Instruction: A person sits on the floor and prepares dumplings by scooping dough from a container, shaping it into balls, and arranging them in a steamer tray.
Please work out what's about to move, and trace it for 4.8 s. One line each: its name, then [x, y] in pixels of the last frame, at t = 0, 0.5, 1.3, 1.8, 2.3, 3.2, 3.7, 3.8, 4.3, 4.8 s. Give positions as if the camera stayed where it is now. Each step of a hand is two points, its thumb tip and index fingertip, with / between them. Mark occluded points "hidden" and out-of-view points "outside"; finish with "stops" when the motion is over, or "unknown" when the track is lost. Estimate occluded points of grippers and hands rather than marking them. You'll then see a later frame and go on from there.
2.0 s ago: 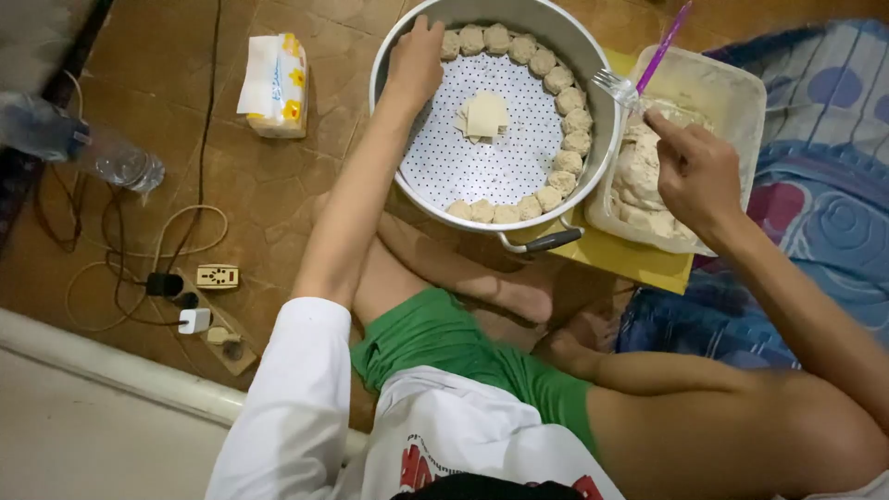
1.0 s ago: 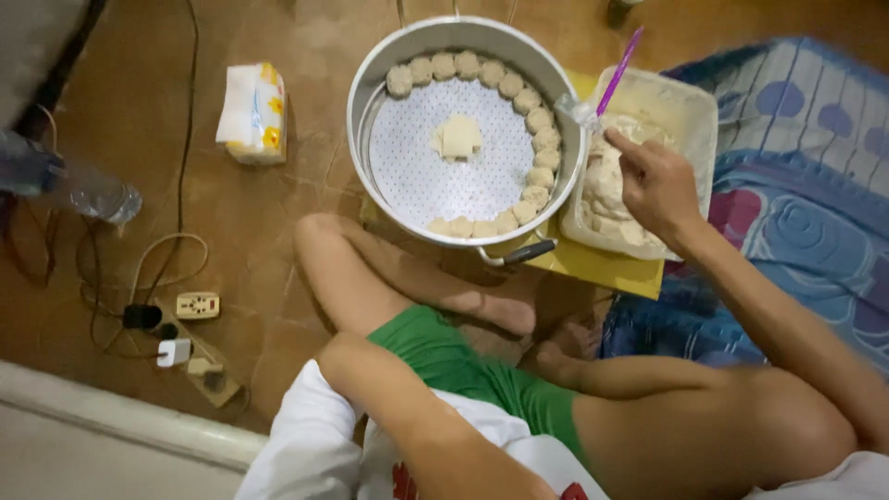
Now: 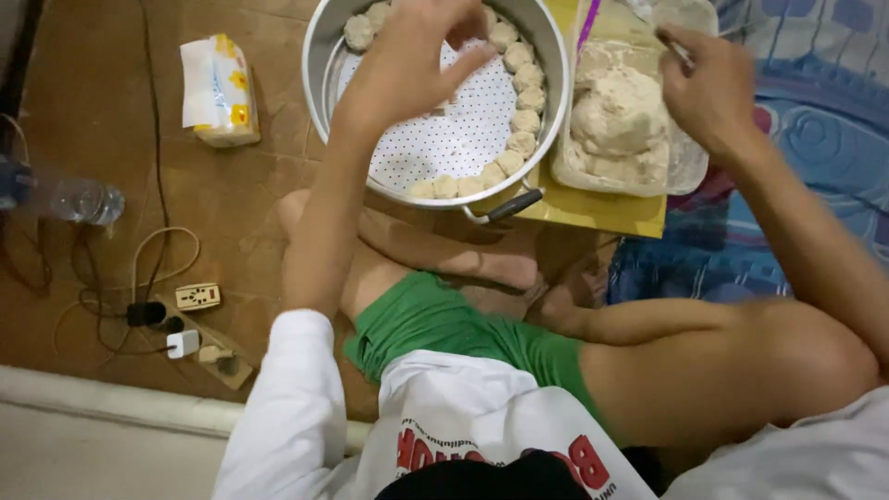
metal fork: [658, 29] [668, 88] [646, 99] [644, 98] [646, 99] [691, 43] [582, 55] [580, 57] [606, 37] [675, 94]
square dumpling wrapper: hidden hidden [457, 77] outside [536, 27] [542, 41] [552, 39] [549, 37] [535, 24] [534, 36]
left hand: [494, 50]/[481, 45] [449, 108]/[457, 53] [454, 71]/[452, 75] outside outside [536, 2]/[562, 11] [547, 8]/[574, 8] [548, 21]/[571, 6] [538, 20]/outside [540, 25]/[552, 11]
right hand: [668, 52]/[658, 27] [706, 96]/[694, 89] [669, 99]/[689, 108] [668, 93]/[679, 107] [666, 96]/[676, 98] [715, 53]/[709, 65] [629, 110]/[600, 67] [630, 113]/[596, 73] [664, 89]/[636, 53] [710, 86]/[717, 98]

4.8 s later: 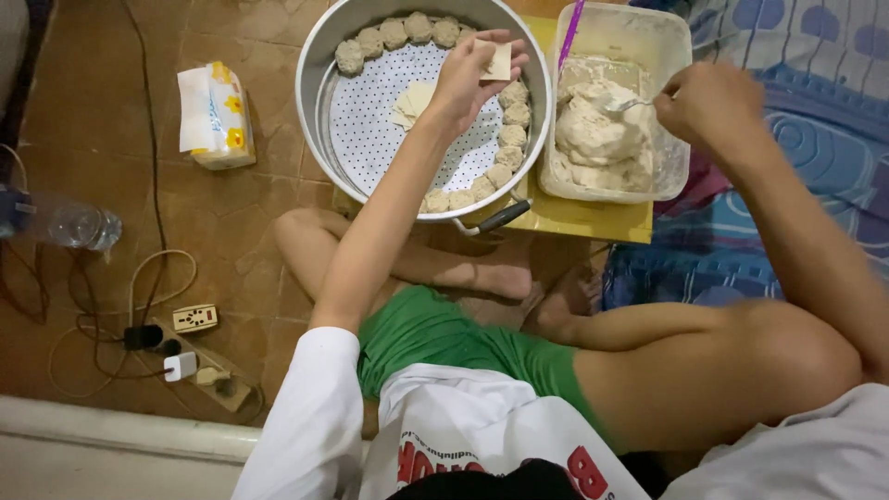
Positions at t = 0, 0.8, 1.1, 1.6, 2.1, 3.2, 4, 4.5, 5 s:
metal fork: [632, 104] [613, 102] [619, 97] [555, 67] [537, 73] [635, 97] [618, 91] [628, 70] [544, 64]
left hand: [497, 51]/[507, 38] [508, 59]/[515, 50] [507, 61]/[521, 51] [500, 49]/[518, 24] [506, 40]/[514, 16] [495, 59]/[499, 29] [501, 64]/[512, 40] [495, 55]/[512, 41] [500, 41]/[521, 38]
right hand: [663, 95]/[671, 105] [632, 98]/[638, 109] [634, 97]/[639, 102] [597, 98]/[574, 72] [580, 126]/[551, 89] [671, 92]/[685, 110] [645, 94]/[648, 122] [650, 80]/[640, 100] [592, 100]/[567, 76]

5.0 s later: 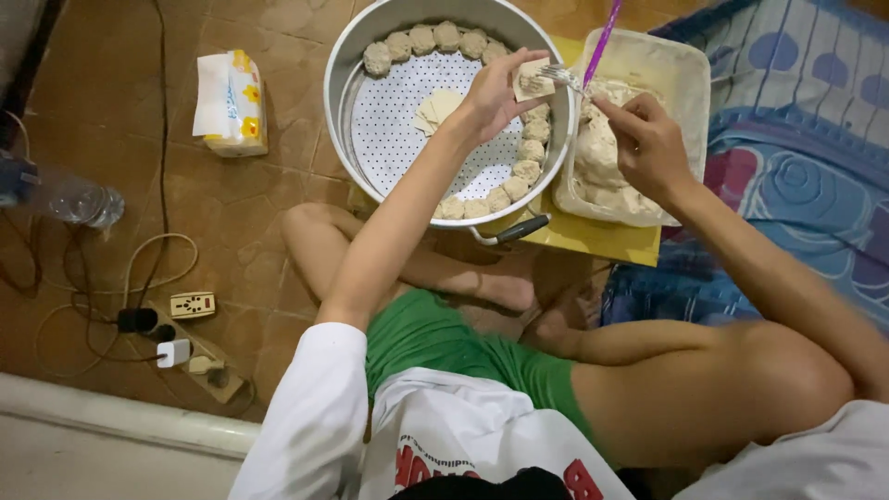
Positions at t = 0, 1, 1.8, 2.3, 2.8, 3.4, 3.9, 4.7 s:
metal fork: [572, 83] [660, 114] [627, 106] [627, 106] [628, 105] [633, 109] [586, 71] [581, 71]
left hand: [533, 57]/[553, 57] [528, 70]/[540, 49] [532, 78]/[541, 61] [521, 77]/[543, 62] [525, 76]/[539, 55] [526, 78]/[546, 55] [530, 71]/[528, 21] [526, 63]/[526, 24]
right hand: [615, 123]/[595, 97] [690, 113]/[694, 115] [661, 102]/[660, 117] [665, 91]/[673, 107] [655, 92]/[661, 105] [658, 107]/[659, 131] [627, 104]/[608, 87] [629, 113]/[607, 86]

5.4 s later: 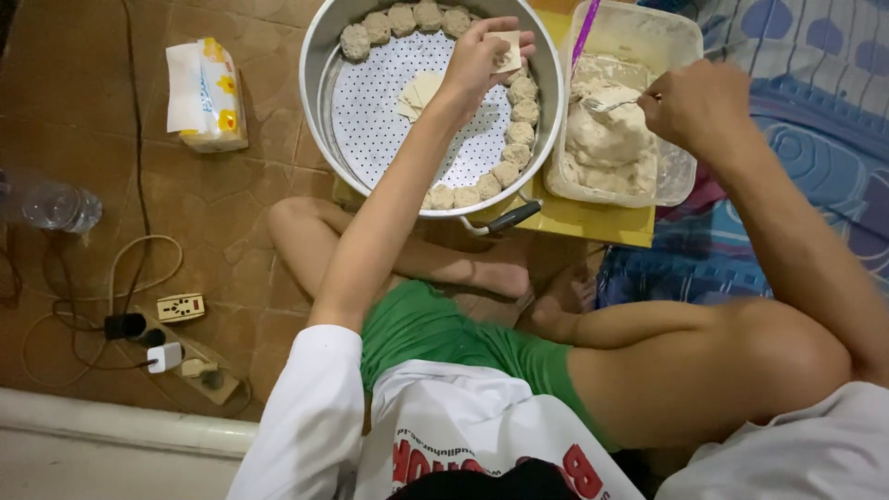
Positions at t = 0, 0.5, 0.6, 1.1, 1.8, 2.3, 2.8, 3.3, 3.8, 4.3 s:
metal fork: [621, 103] [598, 98] [598, 98] [620, 84] [654, 48] [635, 29] [556, 58] [568, 59] [560, 67] [666, 79]
left hand: [507, 50]/[519, 25] [509, 47]/[518, 24] [510, 48]/[519, 24] [509, 36]/[520, 25] [508, 53]/[522, 25] [499, 18]/[525, 22] [518, 44]/[534, 20] [518, 52]/[528, 11] [514, 50]/[531, 11] [519, 59]/[531, 27]
right hand: [646, 91]/[656, 105] [618, 94]/[640, 126] [619, 97]/[637, 124] [637, 83]/[645, 89] [678, 50]/[689, 52] [651, 42]/[652, 34] [599, 95]/[575, 69] [616, 91]/[591, 69] [611, 99]/[583, 78] [664, 79]/[672, 81]

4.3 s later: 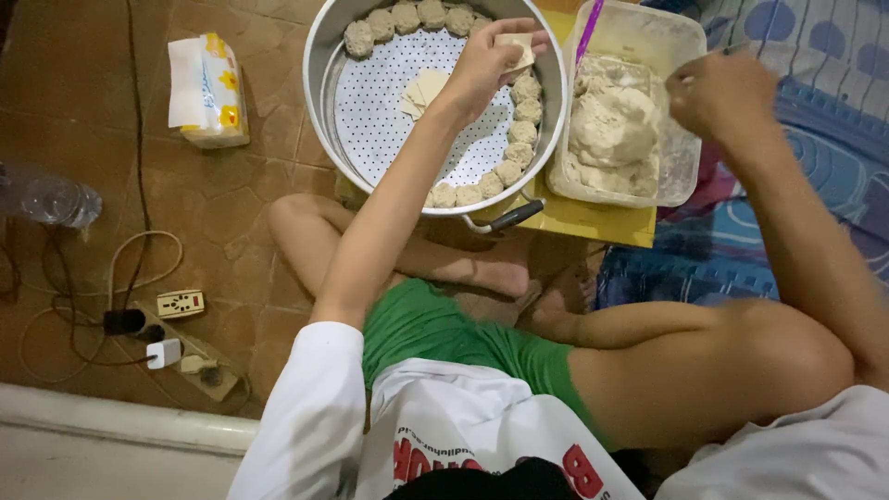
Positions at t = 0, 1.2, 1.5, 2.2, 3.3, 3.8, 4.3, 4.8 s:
metal fork: [670, 82] [656, 61] [662, 92] [649, 95] [639, 119] [636, 117] [633, 126] [634, 130]
right hand: [667, 81]/[675, 84] [680, 62]/[685, 64] [684, 91]/[692, 93] [706, 92]/[684, 96] [695, 130]/[663, 123] [664, 114]/[659, 120] [658, 128]/[650, 133] [661, 129]/[654, 134]

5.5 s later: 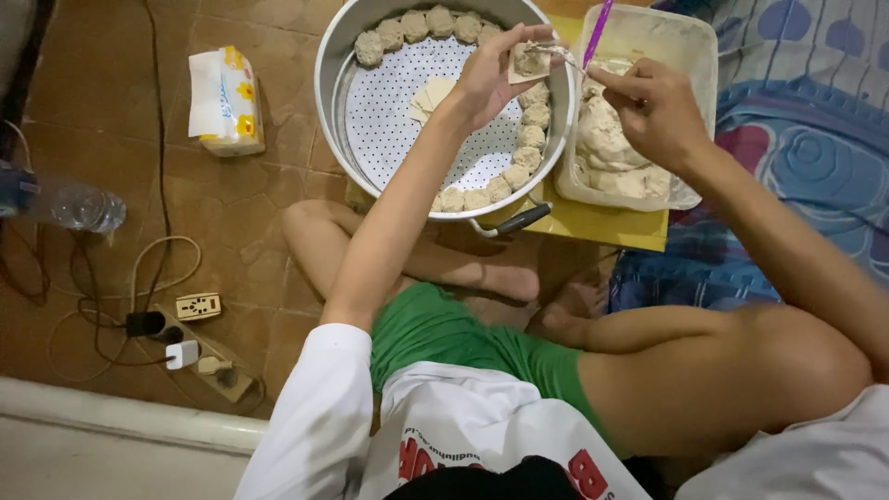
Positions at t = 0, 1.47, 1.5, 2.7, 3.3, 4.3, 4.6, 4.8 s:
metal fork: [567, 60] [579, 59] [579, 59] [640, 117] [602, 53] [583, 57] [574, 62] [589, 55]
square dumpling wrapper: [529, 61] [528, 47] [529, 47] [523, 63] [525, 60] [526, 43] stops
left hand: [526, 28]/[555, 33] [529, 38]/[545, 7] [530, 38]/[546, 7] [523, 60]/[543, 35] [526, 65]/[545, 28] [523, 41]/[527, 2] [534, 40]/[544, 2] [528, 37]/[539, 2]
right hand: [608, 91]/[590, 68] [625, 88]/[604, 74] [627, 86]/[605, 73] [666, 115]/[666, 123] [636, 75]/[622, 56] [629, 90]/[605, 70] [620, 102]/[597, 77] [637, 89]/[612, 70]

